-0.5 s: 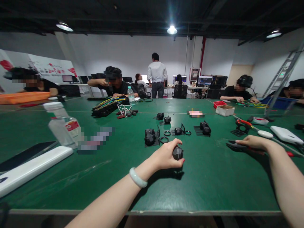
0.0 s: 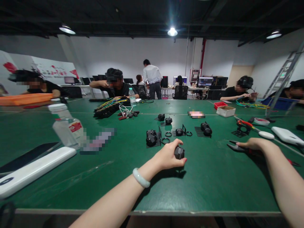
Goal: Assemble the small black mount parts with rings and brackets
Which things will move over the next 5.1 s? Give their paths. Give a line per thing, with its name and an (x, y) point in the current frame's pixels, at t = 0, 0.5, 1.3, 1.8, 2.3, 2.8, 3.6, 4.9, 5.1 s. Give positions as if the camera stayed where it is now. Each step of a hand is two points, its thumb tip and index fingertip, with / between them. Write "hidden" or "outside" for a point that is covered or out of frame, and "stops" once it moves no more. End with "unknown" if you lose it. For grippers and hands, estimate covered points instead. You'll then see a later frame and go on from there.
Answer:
black mount assembly with bracket: (180, 153) (184, 156) (186, 157) (187, 156) (187, 155) (187, 156) (186, 153) (183, 153) (183, 152)
left hand: (185, 161)/(184, 146) (191, 166)/(188, 150) (193, 172)/(190, 152) (195, 172)/(190, 150) (194, 171)/(188, 150) (194, 171)/(188, 152) (192, 168)/(187, 150) stops

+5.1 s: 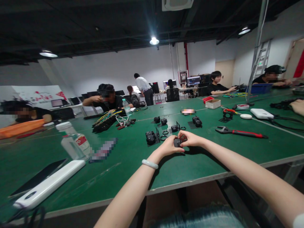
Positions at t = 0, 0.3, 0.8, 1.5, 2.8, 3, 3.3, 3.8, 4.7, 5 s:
black mount assembly with bracket: (178, 142) (177, 141) (176, 142) (177, 142) (177, 142) (177, 142) (178, 141) (178, 141) (187, 134) (199, 125)
left hand: (185, 153)/(180, 141) (183, 152)/(180, 141) (179, 150)/(179, 140) (178, 147)/(180, 142) (178, 147)/(179, 142) (178, 147)/(179, 142) (178, 148)/(180, 139) (178, 148)/(178, 140) (178, 142)/(177, 133) (176, 140)/(175, 133)
right hand: (183, 147)/(179, 140) (182, 148)/(180, 140) (182, 148)/(180, 141) (182, 148)/(181, 141) (182, 148)/(180, 140) (183, 150)/(178, 135) (180, 151)/(175, 137) (180, 151)/(175, 138) (189, 140)/(188, 129) (198, 128)/(201, 122)

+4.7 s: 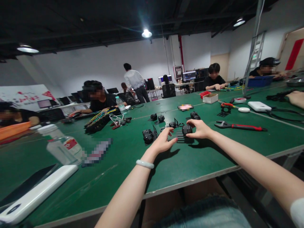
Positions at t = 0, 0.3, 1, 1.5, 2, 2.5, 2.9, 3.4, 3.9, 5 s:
black mount assembly with bracket: (186, 130) (198, 121) stops
small black mount part: (172, 125) (172, 125) (172, 125) (172, 125) (172, 125) (172, 125) (170, 126) (171, 127) (170, 134) (171, 140)
black L-shaped bracket: (176, 123) (176, 123) (176, 123) (176, 123) (176, 123) (175, 123) (175, 124) (174, 124) (174, 132) (174, 137)
left hand: (177, 139)/(175, 130) (175, 138)/(173, 130) (172, 136)/(171, 132) (172, 138)/(173, 135) (173, 138)/(174, 136) (173, 139)/(176, 136) (173, 139)/(175, 137) (171, 139)/(173, 137) (174, 142)/(175, 132) (178, 150)/(176, 144)
right hand: (188, 136)/(186, 125) (196, 123)/(200, 117) (195, 124)/(203, 120) (195, 122)/(203, 119) (191, 122)/(199, 114) (170, 130)/(172, 120) (169, 128)/(172, 123) (170, 129)/(174, 126) (173, 138)/(175, 132) (172, 149)/(178, 144)

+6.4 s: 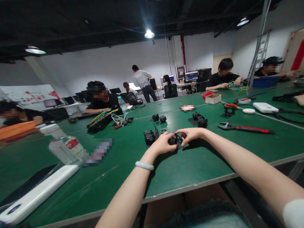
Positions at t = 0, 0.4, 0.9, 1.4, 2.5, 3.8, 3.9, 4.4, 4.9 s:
left hand: (177, 146)/(176, 140) (179, 148)/(177, 140) (178, 148)/(178, 141) (179, 147)/(178, 141) (182, 145)/(180, 136) (179, 144)/(176, 134) (179, 144)/(176, 134) (179, 144)/(176, 134) (179, 144)/(176, 131)
right hand: (183, 147)/(174, 136) (182, 150)/(178, 139) (181, 149)/(179, 141) (182, 149)/(178, 141) (183, 149)/(171, 132) (184, 141)/(178, 135) (184, 141)/(177, 136) (181, 142)/(177, 136) (182, 142)/(180, 137)

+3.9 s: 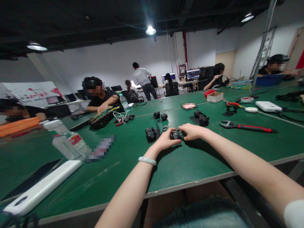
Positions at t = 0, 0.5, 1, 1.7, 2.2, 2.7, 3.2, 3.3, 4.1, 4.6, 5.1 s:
right hand: (185, 139)/(178, 133) (182, 140)/(178, 134) (183, 140)/(181, 135) (182, 138)/(181, 134) (181, 138)/(179, 134) (181, 139)/(179, 134) (180, 137)/(179, 135) (180, 137)/(179, 135) (179, 131)/(180, 135) (179, 129)/(179, 134) (183, 139)/(178, 135)

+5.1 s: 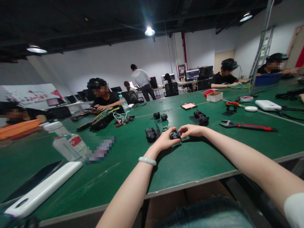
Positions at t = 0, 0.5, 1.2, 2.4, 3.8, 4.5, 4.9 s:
right hand: (183, 138)/(178, 135) (180, 133)/(177, 133) (179, 128)/(178, 133) (181, 136)/(178, 134) (181, 136)/(179, 134) (180, 132)/(179, 134) (182, 136)/(178, 134)

